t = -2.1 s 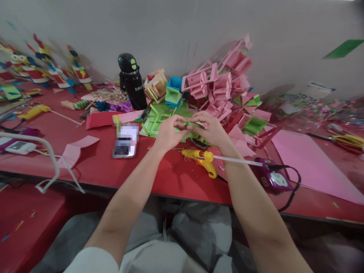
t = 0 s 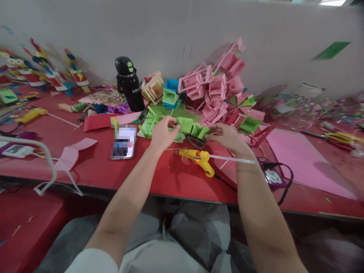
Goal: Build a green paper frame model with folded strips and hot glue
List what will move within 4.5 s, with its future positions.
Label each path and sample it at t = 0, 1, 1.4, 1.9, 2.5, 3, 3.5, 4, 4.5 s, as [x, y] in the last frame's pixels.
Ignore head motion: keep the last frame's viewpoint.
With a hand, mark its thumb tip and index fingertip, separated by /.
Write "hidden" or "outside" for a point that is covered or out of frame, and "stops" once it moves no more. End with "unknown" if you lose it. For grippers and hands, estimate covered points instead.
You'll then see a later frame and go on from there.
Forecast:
green pleated paper rosette: [192, 127] [189, 127] [188, 127] [189, 125] [189, 126] [189, 122] [191, 122] [195, 126] [200, 126]
left hand: [178, 127]/[176, 124] [181, 129]/[177, 125] [181, 128]/[180, 127] [181, 128]/[180, 125] [183, 132]/[184, 128] [184, 134]/[186, 129] [180, 132]/[182, 127] [180, 131]/[185, 125] [186, 133]/[187, 128]
right hand: [204, 137]/[208, 131] [197, 129]/[197, 124] [196, 128]/[194, 123] [199, 127]/[196, 122] [192, 131]/[189, 125] [189, 131]/[185, 129] [196, 131]/[189, 128] [205, 123]/[203, 118] [207, 122]/[206, 115]

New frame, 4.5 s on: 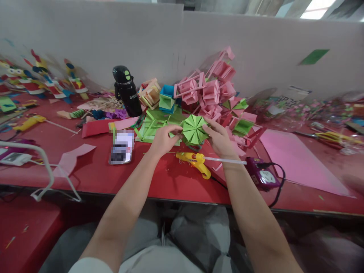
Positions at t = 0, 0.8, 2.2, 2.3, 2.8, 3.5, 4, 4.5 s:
green pleated paper rosette: [195, 130] [193, 128] [185, 134] [185, 133] [186, 135] [183, 131] [182, 133] [184, 134]
yellow hot glue gun: [195, 161] [195, 161] [196, 199] [195, 194] [222, 140] [200, 135] [199, 133] [202, 130]
left hand: [182, 136]/[183, 131] [181, 133]/[182, 132] [181, 135]/[179, 126] [181, 135]/[179, 126] [184, 139]/[180, 125] [184, 140]/[183, 123] stops
right hand: [202, 126]/[201, 119] [202, 125]/[201, 119] [208, 206]/[202, 185] [205, 199]/[204, 192] [210, 147]/[211, 143] [194, 142]/[192, 140] [194, 141]/[196, 144] [195, 137]/[196, 139]

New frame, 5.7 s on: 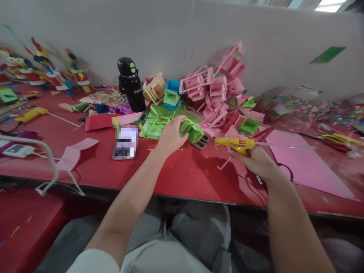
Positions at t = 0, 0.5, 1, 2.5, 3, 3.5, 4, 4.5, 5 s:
left hand: [186, 134]/[187, 119] [186, 134]/[187, 119] [186, 134]/[186, 119] [184, 134]/[187, 120] [182, 129]/[185, 123] [182, 131]/[184, 125] [181, 130]/[184, 127] [180, 129]/[182, 126] [179, 128]/[181, 126]
right hand: [228, 151]/[228, 147] [228, 150]/[233, 152] [237, 164]/[243, 159] [190, 130]/[189, 128] [194, 128]/[191, 128] [195, 128]/[192, 128] [194, 131]/[192, 131] [196, 131]/[194, 129] [201, 136]/[194, 136]

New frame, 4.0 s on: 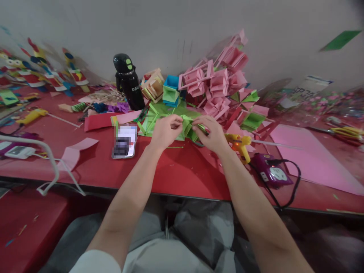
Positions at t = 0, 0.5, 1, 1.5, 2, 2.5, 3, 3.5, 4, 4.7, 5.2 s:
green pleated paper rosette: [190, 127] [191, 127] [191, 126] [194, 129] [201, 135] [199, 134] [195, 125] [185, 119] stops
left hand: [181, 127]/[183, 124] [179, 126]/[181, 123] [178, 125]/[180, 123] [178, 125]/[180, 122] [178, 126]/[181, 124] [178, 126]/[180, 123] [176, 122]/[178, 119] [174, 120]/[174, 118] [179, 125]/[182, 122] stops
right hand: [194, 128]/[192, 128] [196, 128]/[193, 126] [201, 132]/[194, 133] [200, 128]/[204, 123] [225, 155]/[225, 151] [209, 158]/[210, 147] [204, 132]/[207, 133] [192, 123]/[195, 125] [187, 124]/[187, 125] [185, 126]/[184, 127] [188, 125]/[185, 131]

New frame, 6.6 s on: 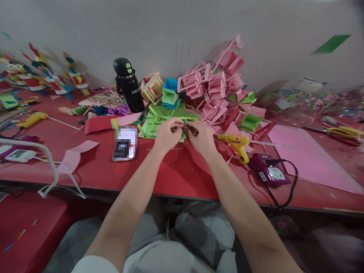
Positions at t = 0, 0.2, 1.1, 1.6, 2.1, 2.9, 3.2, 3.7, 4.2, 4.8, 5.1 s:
green pleated paper rosette: [185, 122] [185, 122] [178, 123] stops
left hand: [179, 130]/[184, 126] [174, 124]/[178, 119] [181, 123]/[173, 115] [182, 121]/[167, 110] [183, 124]/[169, 114] [184, 124]/[172, 115] [183, 124]/[167, 116] [184, 125]/[171, 116] [182, 124]/[166, 115] stops
right hand: [185, 128]/[182, 127] [191, 128]/[187, 128] [194, 128]/[189, 130] [195, 128]/[189, 128] [195, 129]/[189, 132] [191, 129]/[188, 127] [193, 130]/[190, 134] [194, 131]/[191, 135] [192, 132]/[190, 134] [193, 132]/[192, 138] [192, 132]/[189, 135]

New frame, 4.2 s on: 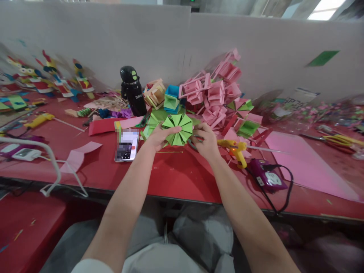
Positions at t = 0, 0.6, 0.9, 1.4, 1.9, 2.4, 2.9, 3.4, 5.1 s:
left hand: [183, 128]/[167, 119] [184, 129]/[169, 120] [183, 128]/[169, 119] [183, 128]/[171, 121] [183, 128]/[171, 122] [183, 129]/[170, 121] [183, 129]/[169, 121] [184, 129]/[172, 122] [185, 133]/[175, 117]
right hand: [192, 136]/[190, 137] [193, 136]/[192, 141] [192, 136]/[189, 139] [191, 135]/[187, 136] [191, 135]/[187, 136] [192, 136]/[192, 140] [192, 137]/[190, 140] [192, 138]/[194, 143] [191, 126]/[196, 138]

